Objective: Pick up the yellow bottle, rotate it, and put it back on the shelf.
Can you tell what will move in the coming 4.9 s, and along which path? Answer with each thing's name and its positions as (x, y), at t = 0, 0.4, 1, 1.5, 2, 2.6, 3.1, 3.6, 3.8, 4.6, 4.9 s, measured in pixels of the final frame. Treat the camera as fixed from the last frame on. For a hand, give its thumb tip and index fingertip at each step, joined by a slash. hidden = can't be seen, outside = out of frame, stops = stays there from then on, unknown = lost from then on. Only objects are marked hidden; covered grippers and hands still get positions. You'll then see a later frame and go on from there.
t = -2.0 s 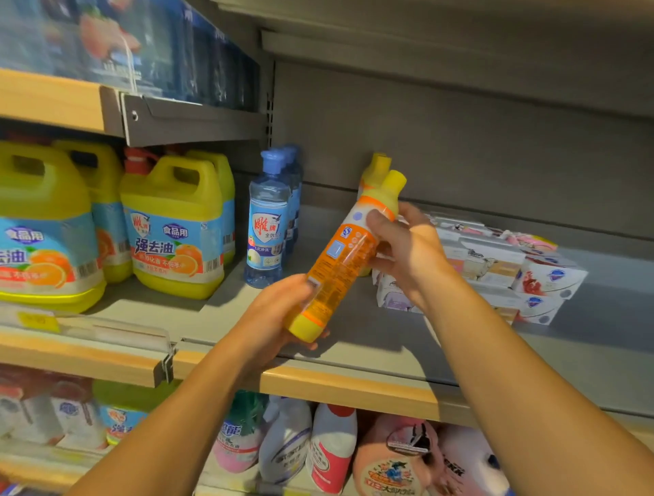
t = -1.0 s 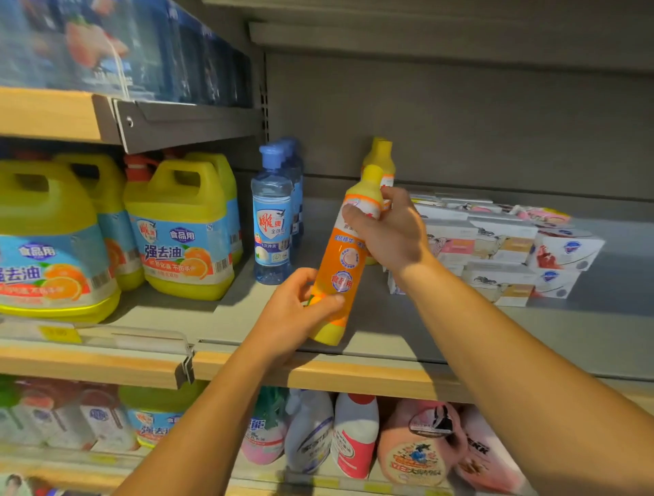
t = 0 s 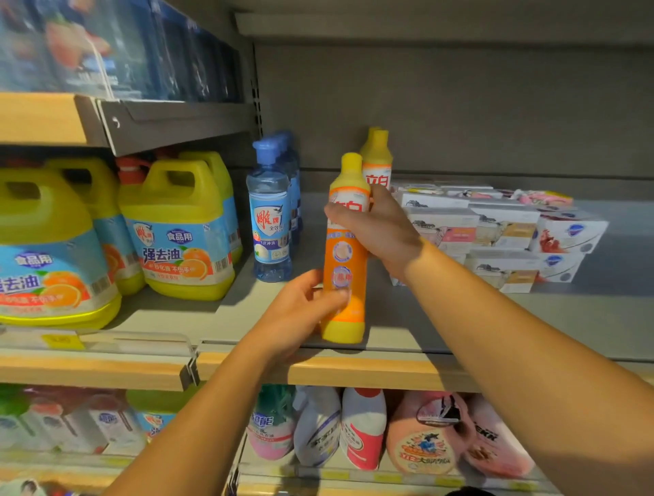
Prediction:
yellow dish soap bottle with orange label: (346, 248) (337, 231) (333, 218) (319, 191) (313, 178) (316, 176) (313, 176) stops
yellow dish soap bottle with orange label: (376, 184) (376, 184) (376, 184) (376, 184) (376, 184) (376, 184) (376, 184) (376, 184) (376, 184) (334, 240) (311, 261)
left hand: (354, 289)/(346, 276) (341, 288)/(332, 258) (285, 309)/(267, 304) (283, 305)/(259, 309) (283, 303)/(268, 293) (282, 303)/(268, 290) (282, 304)/(267, 294) (296, 300)/(283, 294) (322, 296)/(306, 294) (335, 300)/(325, 256) (302, 283)/(311, 283)
right hand: (324, 203)/(344, 194) (321, 217)/(340, 169) (325, 271)/(343, 246) (310, 232)/(326, 218) (313, 228)/(322, 225) (306, 219)/(322, 213) (305, 224)/(323, 222) (339, 164)/(345, 154) (370, 143)/(381, 116) (353, 147)/(354, 142) (329, 215)/(317, 218)

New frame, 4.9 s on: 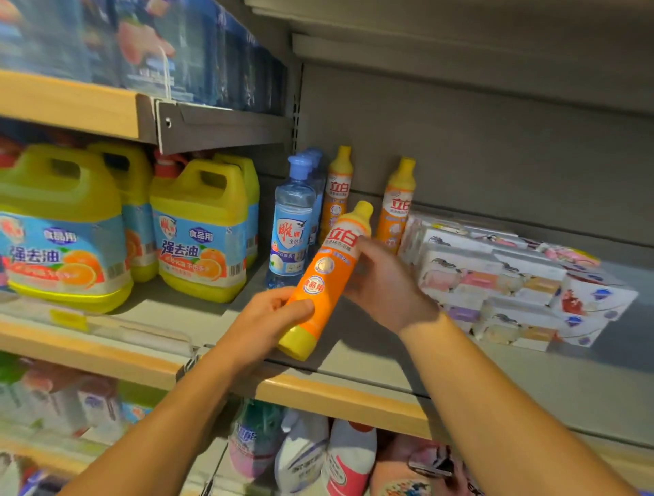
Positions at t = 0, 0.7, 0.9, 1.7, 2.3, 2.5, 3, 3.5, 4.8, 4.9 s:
yellow dish soap bottle with orange label: (326, 281) (346, 288) (339, 284) (329, 286) (339, 306) (349, 304) (343, 254) (347, 242) (337, 202) (336, 203)
left hand: (316, 305)/(324, 305) (330, 332)/(312, 285) (303, 296)/(306, 297) (297, 291)/(310, 299) (330, 310)/(329, 337) (320, 310)/(328, 307) (335, 324)/(329, 298) (298, 328)/(286, 309) (293, 316)/(281, 303) (292, 316)/(279, 306)
right hand: (352, 239)/(339, 240) (368, 257)/(364, 259) (363, 267)/(351, 261) (363, 263)/(360, 251) (357, 265)/(347, 270) (349, 261)/(349, 259) (322, 257)/(364, 207) (334, 275)/(354, 248) (323, 230)/(347, 217) (326, 236)/(348, 227)

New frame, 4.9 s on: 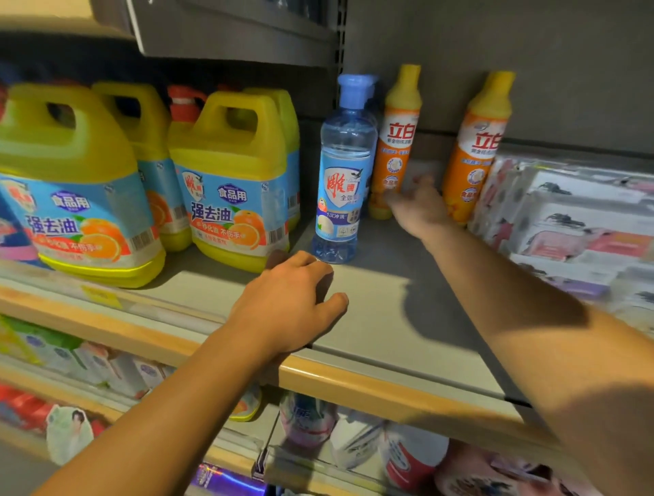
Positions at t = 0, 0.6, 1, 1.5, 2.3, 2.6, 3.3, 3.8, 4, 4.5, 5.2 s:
yellow dish soap bottle with orange label: (477, 151) (477, 151) (477, 151) (469, 157) (478, 227) (472, 276) (468, 247) (440, 247) (434, 245) (408, 272) (436, 228)
left hand: (348, 293)/(330, 277) (424, 291)/(415, 266) (478, 194)/(454, 192) (472, 197)/(450, 190) (480, 299)/(457, 270) (452, 307)/(449, 314) (436, 308)/(416, 282) (419, 305)/(409, 267) (412, 307)/(402, 276) (397, 270)/(409, 296) (448, 316)/(431, 267)
right hand: (383, 189)/(409, 176) (572, 344)/(578, 320) (566, 343)/(573, 319) (565, 344)/(569, 319) (548, 311)/(547, 283) (520, 207)/(489, 213) (514, 160)/(520, 154) (484, 164)/(482, 169) (465, 145)/(470, 152) (442, 209)/(437, 220) (437, 182)/(463, 114)

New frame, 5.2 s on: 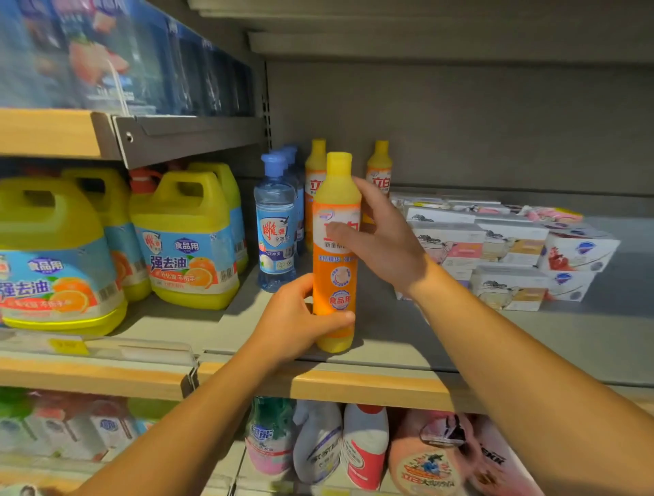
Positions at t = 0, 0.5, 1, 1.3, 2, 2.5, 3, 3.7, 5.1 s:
yellow dish soap bottle with orange label: (335, 254) (334, 242) (332, 226) (325, 210) (316, 201) stops
yellow dish soap bottle with orange label: (378, 184) (378, 184) (378, 184) (378, 184) (378, 184) (378, 184) (378, 184) (374, 194) (347, 275)
left hand: (354, 314)/(341, 282) (345, 310)/(331, 276) (295, 321)/(278, 319) (294, 319)/(283, 310) (294, 320)/(284, 306) (295, 320)/(285, 303) (351, 289)/(349, 272) (359, 283)/(353, 264) (328, 294)/(321, 298)
right hand: (328, 224)/(338, 180) (325, 238)/(343, 190) (329, 269)/(339, 247) (319, 251)/(332, 228) (309, 242)/(324, 221) (308, 242)/(326, 223) (355, 177)/(367, 166) (369, 149)/(374, 156) (354, 266)/(346, 258)

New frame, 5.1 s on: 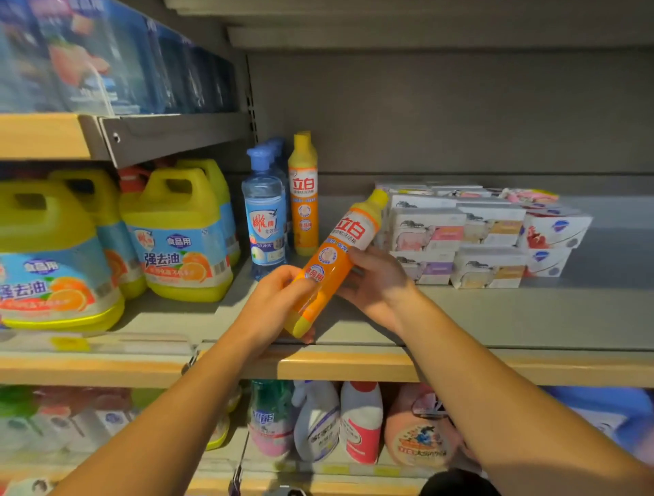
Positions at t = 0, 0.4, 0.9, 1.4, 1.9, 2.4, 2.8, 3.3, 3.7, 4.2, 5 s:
yellow dish soap bottle with orange label: (336, 262) (331, 276) (324, 279) (322, 278) (322, 257) (339, 246) (331, 237) (328, 233) (306, 210) (301, 203) (300, 201)
left hand: (317, 280)/(312, 285) (316, 325)/(293, 280) (278, 285)/(288, 294) (297, 310)/(299, 286) (296, 287)/(336, 293) (333, 290)/(333, 289) (344, 297)/(325, 271) (292, 317)/(275, 317) (290, 316)/(271, 324) (289, 316)/(274, 318) (288, 315)/(275, 313)
right hand: (341, 252)/(334, 245) (332, 269)/(340, 259) (334, 269)/(338, 253) (333, 258)/(342, 255) (333, 207)/(330, 213) (336, 207)/(354, 193) (319, 230)/(341, 184) (320, 279)/(339, 251) (304, 248)/(319, 233) (296, 258)/(311, 240) (297, 253)/(313, 242)

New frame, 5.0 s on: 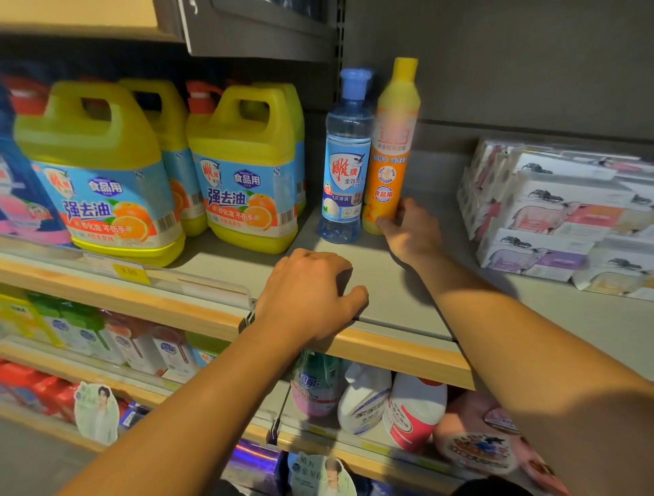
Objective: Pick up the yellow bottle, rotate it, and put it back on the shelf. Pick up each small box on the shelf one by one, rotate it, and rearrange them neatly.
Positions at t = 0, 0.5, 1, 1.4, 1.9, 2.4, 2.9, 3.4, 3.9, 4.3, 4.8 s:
small white and pink soap box: (565, 207) (565, 207) (565, 207) (556, 210) (472, 255) (421, 255) (431, 252) (436, 250) (427, 258) (431, 224) (425, 194)
left hand: (364, 286)/(345, 280) (365, 285)/(344, 278) (436, 252)/(433, 241) (460, 248)/(459, 240) (446, 234)/(448, 225) (384, 209)/(395, 235) (409, 229)/(409, 234) (411, 252)/(421, 219) (401, 257)/(398, 233) (377, 269)/(354, 263) (375, 266)/(357, 262)
right hand: (374, 214)/(392, 203) (384, 227)/(403, 210) (568, 219)/(582, 189) (571, 228)/(592, 184) (484, 249)/(500, 225) (453, 250)/(452, 246) (454, 281)/(465, 225) (451, 272)/(470, 228) (437, 271)/(436, 235) (443, 224)/(435, 200) (421, 194)/(431, 174)

